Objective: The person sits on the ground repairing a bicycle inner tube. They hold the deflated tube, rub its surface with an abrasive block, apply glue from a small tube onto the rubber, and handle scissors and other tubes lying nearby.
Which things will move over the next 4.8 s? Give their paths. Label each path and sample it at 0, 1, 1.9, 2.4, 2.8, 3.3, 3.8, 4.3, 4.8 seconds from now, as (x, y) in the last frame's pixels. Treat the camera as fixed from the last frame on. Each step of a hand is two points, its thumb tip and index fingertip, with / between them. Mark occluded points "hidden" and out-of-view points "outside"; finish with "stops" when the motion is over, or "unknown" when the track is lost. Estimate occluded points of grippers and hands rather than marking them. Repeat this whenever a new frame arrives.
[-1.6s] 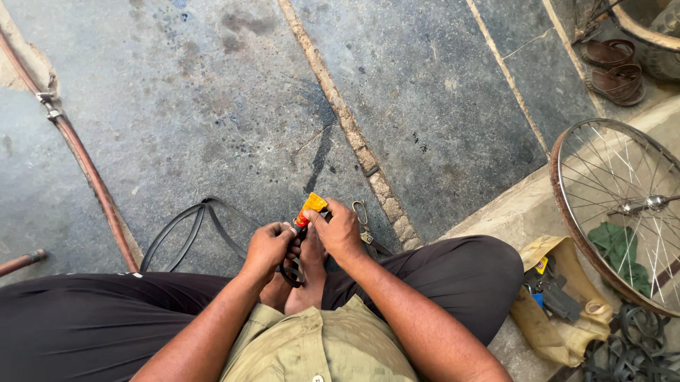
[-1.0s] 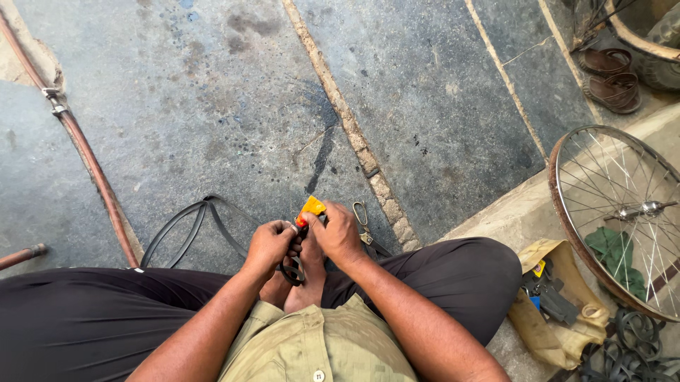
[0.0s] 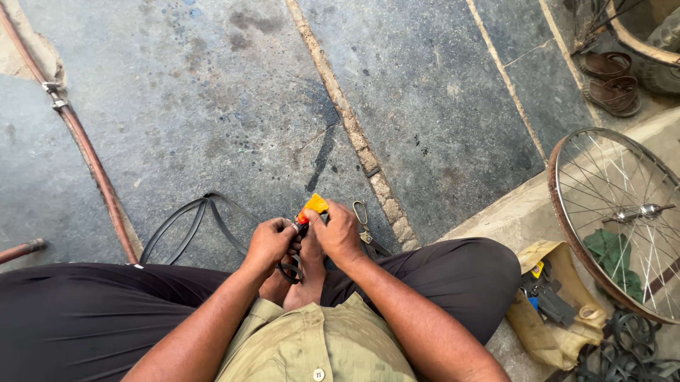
yellow and red glue tube: (311, 209) (317, 206) (316, 206) (315, 206) (313, 206) (321, 203) (308, 210) (321, 209) (546, 241)
left hand: (294, 225)/(299, 231) (294, 225)/(299, 231) (293, 226)/(297, 231) (293, 226)/(297, 232) (292, 226)/(296, 230) (292, 225)/(296, 230) (295, 224)/(298, 229) (293, 225)/(296, 230) (284, 225)/(286, 233)
right hand: (306, 212)/(321, 212) (313, 208)/(326, 209) (311, 206)/(324, 207) (310, 206)/(324, 208) (310, 206)/(325, 208) (314, 205)/(328, 207) (304, 211)/(318, 212) (316, 209)/(329, 212) (547, 236)/(550, 235)

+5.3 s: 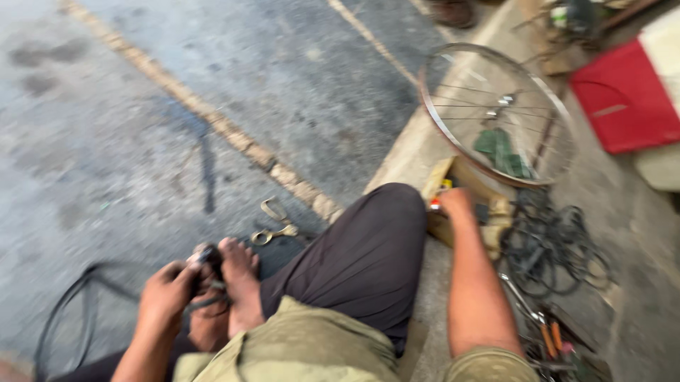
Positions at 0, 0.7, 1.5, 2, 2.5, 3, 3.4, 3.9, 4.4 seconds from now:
yellow and red glue tube: (436, 203) (427, 207) (427, 207) (427, 207) (427, 207) (431, 203) (434, 201) (432, 177) (429, 152)
black bicycle inner tube: (112, 286) (120, 290) (121, 291) (121, 292) (121, 292) (111, 285) (205, 271) (118, 288) (112, 292)
left hand: (195, 264)/(200, 272) (204, 258)/(213, 265) (210, 255)/(218, 260) (209, 253)/(219, 257) (210, 253)/(219, 257) (203, 261)/(211, 266) (206, 271)/(213, 272) (227, 259)/(232, 265) (233, 237)/(241, 236)
right hand: (438, 195)/(443, 198) (247, 254)/(209, 246) (241, 256)/(213, 245) (242, 257)/(212, 248) (246, 253)/(224, 251) (397, 171)/(391, 162) (434, 205)/(438, 202) (425, 201)/(430, 195) (450, 156)/(454, 150)

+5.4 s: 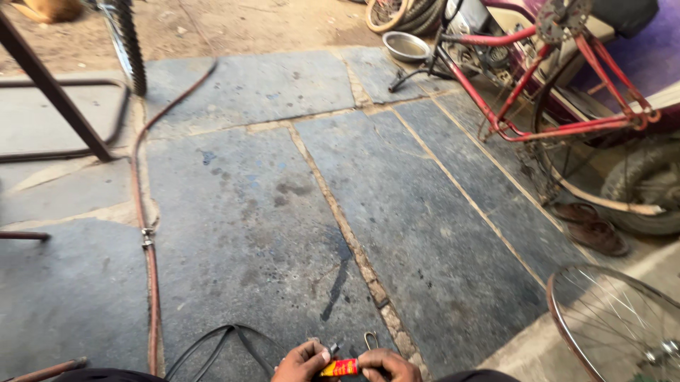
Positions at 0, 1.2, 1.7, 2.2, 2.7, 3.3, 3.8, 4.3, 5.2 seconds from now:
yellow and red glue tube: (339, 368) (337, 377) (335, 381) (340, 378) outside hidden hidden hidden outside
black bicycle inner tube: (243, 342) (244, 341) (246, 343) (247, 345) (258, 363) (250, 345) (295, 316) (292, 318) (251, 333)
left hand: (329, 351)/(329, 357) (325, 360)/(327, 364) (324, 363)/(324, 370) (325, 363)/(322, 368) (255, 321)/(259, 326) (306, 315)/(309, 315) (288, 302)/(291, 301) (287, 299)/(291, 299) (320, 336)/(320, 336)
right hand: (370, 368)/(366, 360) (356, 379)/(360, 376) outside (361, 374)/(358, 365) outside (300, 369)/(297, 341) outside/(285, 345) outside/(293, 337) (334, 343)/(328, 329)

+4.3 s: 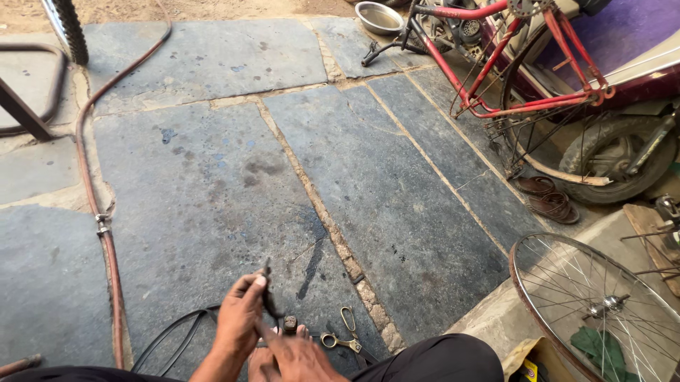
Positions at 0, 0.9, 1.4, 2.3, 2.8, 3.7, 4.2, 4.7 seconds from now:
black bicycle inner tube: (267, 299) (223, 317) (224, 318) (223, 316) (223, 317) (222, 317) (237, 318) (233, 314)
brass-handled scissors: (354, 345) (354, 345) (354, 345) (354, 345) (354, 345) (354, 345) (354, 345) (349, 323)
left hand: (261, 280)/(265, 280) (295, 315)/(295, 315) (301, 321)/(300, 320) (284, 322)/(293, 316) (286, 327)/(297, 318) (288, 329)/(297, 324) (285, 329)/(285, 340) (286, 325)/(280, 324)
right hand: (270, 364)/(268, 318) (310, 321)/(304, 308) (311, 324)/(310, 312) (312, 318)/(314, 315) (304, 322)/(307, 318) (299, 323)/(310, 315) (348, 308)/(345, 304) (352, 356)/(356, 342)

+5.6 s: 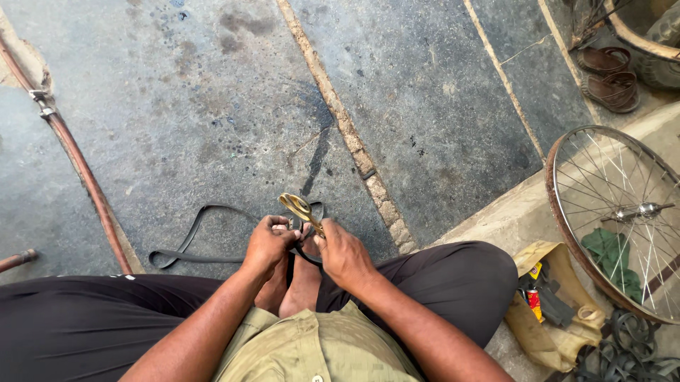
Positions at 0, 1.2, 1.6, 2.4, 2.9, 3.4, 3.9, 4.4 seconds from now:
brass-handled scissors: (311, 218) (312, 226) (312, 229) (315, 233) (319, 234) (321, 228) (321, 229) (316, 235)

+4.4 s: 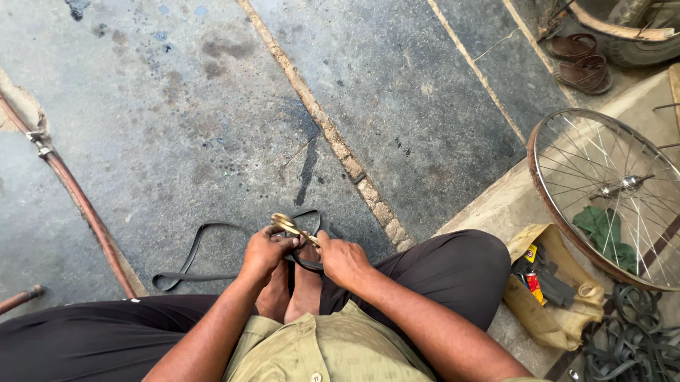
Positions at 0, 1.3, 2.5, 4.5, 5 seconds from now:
black bicycle inner tube: (231, 225) (241, 223) hidden hidden (346, 247)
brass-handled scissors: (303, 233) (300, 206) (541, 364) (487, 354) (487, 354)
dark abrasive block: hidden (292, 245) (506, 336) stops
tangled bundle of black rubber tubes: (632, 334) (632, 334) (632, 334) (634, 372) hidden
left hand: (298, 238)/(290, 224) (244, 219)/(242, 212) (292, 242)/(289, 235) unknown
right hand: (322, 249)/(327, 244) (292, 236)/(307, 215) (509, 357)/(514, 356) (624, 375)/outside unknown

